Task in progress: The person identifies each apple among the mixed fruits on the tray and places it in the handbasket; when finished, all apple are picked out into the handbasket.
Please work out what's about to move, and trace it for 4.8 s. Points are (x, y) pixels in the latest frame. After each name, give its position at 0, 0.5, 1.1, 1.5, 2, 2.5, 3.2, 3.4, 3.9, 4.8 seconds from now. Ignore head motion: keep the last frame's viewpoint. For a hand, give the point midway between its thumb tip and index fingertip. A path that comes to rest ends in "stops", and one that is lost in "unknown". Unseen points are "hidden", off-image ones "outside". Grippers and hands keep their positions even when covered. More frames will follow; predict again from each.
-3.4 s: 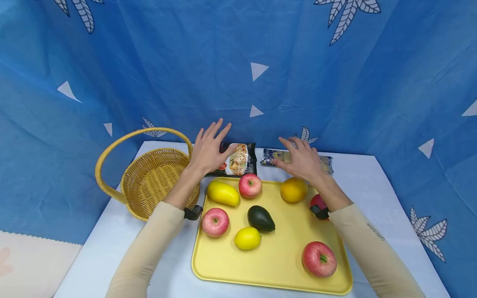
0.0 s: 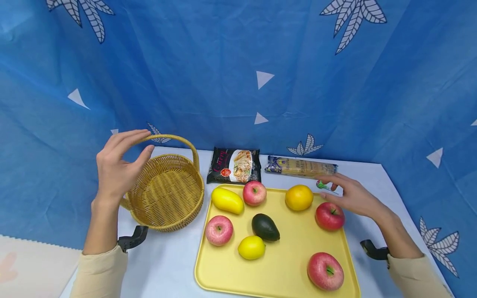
left hand: (147, 141) (127, 146) (114, 152) (113, 155) (110, 157) (110, 158) (106, 162) stops
right hand: (320, 190) (325, 196) (328, 204) (329, 209) (328, 214) (327, 217) (323, 218) (322, 218) (322, 219) (320, 215)

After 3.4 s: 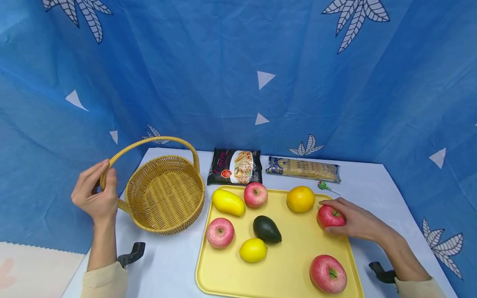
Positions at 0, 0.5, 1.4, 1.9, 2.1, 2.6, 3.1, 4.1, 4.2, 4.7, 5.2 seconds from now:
red apple: (331, 217) (331, 217) (329, 214) (327, 213) (326, 213) (323, 210) (315, 209) (298, 211) (296, 211) (290, 209) (284, 207)
right hand: (324, 220) (324, 220) (322, 216) (320, 216) (319, 215) (315, 213) (307, 212) (290, 213) (288, 213) (282, 213) (276, 211)

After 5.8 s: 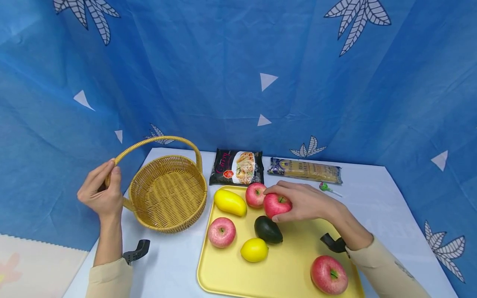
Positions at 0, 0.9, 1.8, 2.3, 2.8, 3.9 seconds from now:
red apple: (277, 205) (265, 203) (254, 201) (247, 197) (241, 196) (222, 197)
right hand: (269, 209) (257, 207) (246, 204) (238, 201) (232, 200) (213, 201)

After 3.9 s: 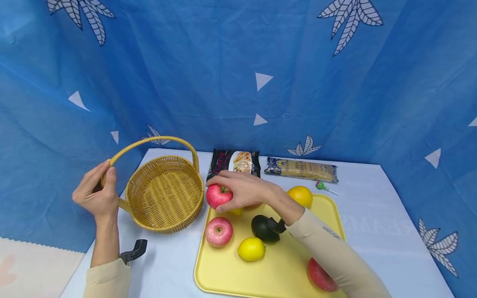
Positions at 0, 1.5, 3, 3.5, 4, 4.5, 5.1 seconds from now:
red apple: (219, 196) (199, 194) (178, 192) (177, 194) stops
right hand: (209, 200) (190, 196) (167, 195) (169, 197) (170, 200) (171, 198) (170, 194)

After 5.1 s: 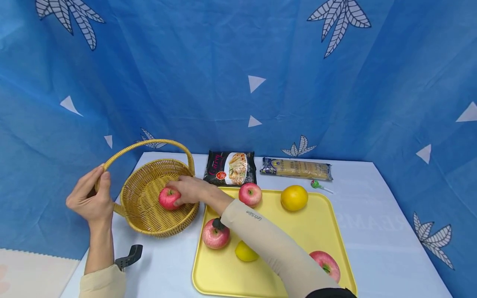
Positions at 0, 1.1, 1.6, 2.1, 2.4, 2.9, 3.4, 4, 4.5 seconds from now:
right hand: (166, 197) (168, 193) (168, 190) (166, 188) (167, 188) (167, 196) (175, 204) (192, 205) (205, 202)

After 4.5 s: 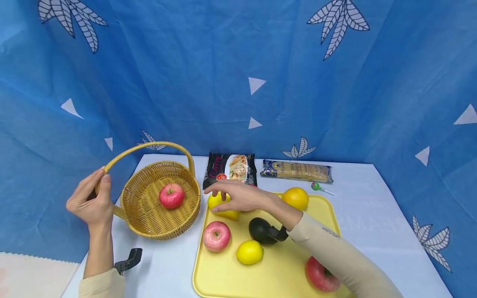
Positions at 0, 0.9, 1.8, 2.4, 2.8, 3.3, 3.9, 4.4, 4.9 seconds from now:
right hand: (206, 205) (231, 196) (243, 194) (244, 194) (244, 197) (245, 198) stops

